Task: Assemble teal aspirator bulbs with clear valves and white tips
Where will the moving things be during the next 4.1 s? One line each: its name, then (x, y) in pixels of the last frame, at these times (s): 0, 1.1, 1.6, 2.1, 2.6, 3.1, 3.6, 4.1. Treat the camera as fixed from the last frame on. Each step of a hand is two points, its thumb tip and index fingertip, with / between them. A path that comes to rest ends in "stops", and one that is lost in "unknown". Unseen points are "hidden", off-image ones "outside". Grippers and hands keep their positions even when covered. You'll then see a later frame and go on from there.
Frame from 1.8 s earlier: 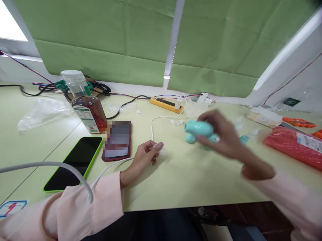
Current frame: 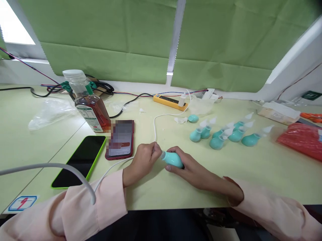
teal aspirator bulb: (173, 159) (175, 168) (172, 160) (175, 161) (161, 147) (155, 160) (158, 158) (161, 163)
clear plastic valve: (161, 155) (164, 162) (162, 155) (161, 151) (154, 137) (160, 146) (169, 155) (173, 162)
white aspirator tip: (177, 120) (177, 120) (177, 120) (177, 120) (177, 129) (177, 140) (177, 151) (181, 161)
left hand: (158, 147)/(153, 156) (163, 154)/(156, 164) (159, 146)/(154, 158) (166, 151)/(159, 157) (158, 141)/(160, 138) (164, 149)/(162, 146) (172, 157)/(171, 155) (176, 166)/(178, 162)
right hand: (167, 167)/(167, 157) (173, 183)/(165, 167) (171, 163)/(167, 152) (163, 172)/(166, 153) (172, 129)/(170, 116) (177, 122)/(172, 122) (181, 156)/(181, 151) (186, 166)/(177, 159)

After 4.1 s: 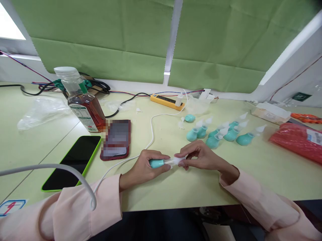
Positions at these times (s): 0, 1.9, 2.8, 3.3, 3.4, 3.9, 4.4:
teal aspirator bulb: (156, 163) (170, 128) stops
clear plastic valve: (169, 162) (173, 120) stops
clear plastic valve: hidden hidden (161, 148) (159, 150) (159, 149) (163, 154) (164, 158)
white aspirator tip: (177, 161) (175, 114) stops
left hand: (172, 167)/(174, 162) (157, 151)/(163, 149) (164, 151)/(162, 149) (161, 152)/(159, 150) (161, 152)/(159, 150) (166, 158)/(165, 152) (169, 163)/(170, 156)
right hand: (182, 166)/(173, 159) (176, 126)/(176, 123) (163, 134)/(161, 135) (161, 131)/(162, 134) (161, 130)/(162, 133) (166, 146)/(166, 146) (172, 161)/(169, 160)

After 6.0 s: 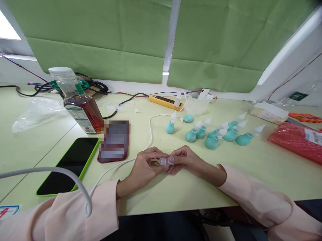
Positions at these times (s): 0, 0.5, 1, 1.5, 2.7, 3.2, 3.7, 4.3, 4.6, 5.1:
teal aspirator bulb: (189, 119) (189, 119) (189, 119) (189, 119) (177, 151) (177, 151) (177, 156) (175, 160) (178, 158) (181, 164)
clear plastic valve: (167, 161) (167, 160) (162, 154) (159, 156) (161, 161) (163, 155) (162, 161) (165, 162) (163, 159) (166, 165)
left hand: (170, 167)/(171, 158) (171, 166)/(171, 157) (166, 157)/(171, 150) (168, 158)/(166, 152) (167, 164)/(159, 156) (168, 157)/(171, 158) (168, 162)/(166, 164) (165, 168)/(165, 167) (169, 162)/(170, 161) (171, 166)/(173, 166)
right hand: (169, 160)/(165, 164) (169, 159)/(166, 166) (178, 144)/(174, 149) (192, 119)/(187, 113) (181, 144)/(176, 145) (174, 146)/(175, 147) (170, 150)/(173, 153) (168, 150)/(170, 159) (172, 148)/(174, 159) (181, 161)/(175, 162)

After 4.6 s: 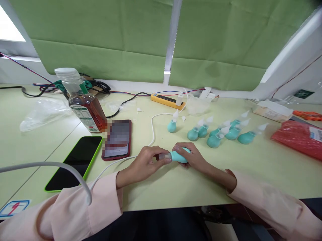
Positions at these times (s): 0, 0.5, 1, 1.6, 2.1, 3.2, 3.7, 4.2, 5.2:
teal aspirator bulb: (180, 156) (184, 162) (182, 155) (174, 160) (159, 161) (156, 162) (156, 174) (154, 176) (154, 178)
clear plastic valve: (166, 157) (169, 163) (165, 157) (164, 155) (163, 151) (165, 156) (165, 161) stops
white aspirator tip: (184, 118) (184, 118) (184, 118) (184, 118) (184, 118) (175, 150) (172, 154) (171, 154) (169, 156)
left hand: (172, 159)/(173, 158) (173, 163)/(176, 164) (172, 161)/(172, 156) (171, 159)/(170, 155) (168, 153)/(172, 148) (170, 160)/(170, 163) (171, 157)/(175, 153) (170, 161)/(173, 163) (174, 165)/(169, 171)
right hand: (175, 146)/(176, 157) (183, 158)/(177, 160) (177, 159)/(174, 154) (193, 113)/(189, 112) unknown

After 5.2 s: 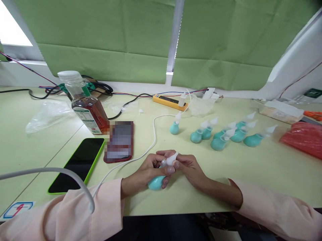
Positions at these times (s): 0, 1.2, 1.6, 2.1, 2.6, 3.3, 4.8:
teal aspirator bulb: (156, 182) (160, 158) (173, 159) (181, 160) (181, 160) (182, 157) (183, 160)
clear plastic valve: (165, 165) (169, 154) (175, 146) (173, 146) (174, 145) (172, 154) (173, 148)
white aspirator tip: (172, 159) (177, 151) (178, 137) (169, 139) (170, 138) (167, 152) (168, 133)
left hand: (177, 169)/(172, 175) (171, 155)/(172, 155) (175, 146)/(176, 146) (172, 151)/(174, 146) (170, 148)/(172, 148) (171, 144)/(169, 149) (169, 150)/(168, 149)
right hand: (173, 161)/(164, 166) (177, 152)/(171, 150) (174, 151)/(168, 145) (177, 147)/(171, 151) (176, 147)/(171, 150) (174, 157)/(168, 154) (176, 150)/(173, 145)

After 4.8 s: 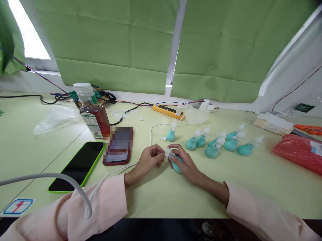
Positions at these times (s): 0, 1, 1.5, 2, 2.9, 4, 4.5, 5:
left hand: (165, 155)/(164, 154) (167, 155)/(168, 160) (167, 154)/(167, 158) (167, 154)/(163, 160) (166, 158)/(171, 152) (165, 160)/(167, 160) (165, 160)/(167, 161) (165, 157)/(167, 156)
right hand: (171, 155)/(168, 151) (170, 154)/(169, 151) (170, 157)/(170, 154) (170, 157)/(171, 155) (173, 153)/(170, 155) (173, 158)/(171, 157) (172, 152)/(171, 154) (170, 154)/(170, 152)

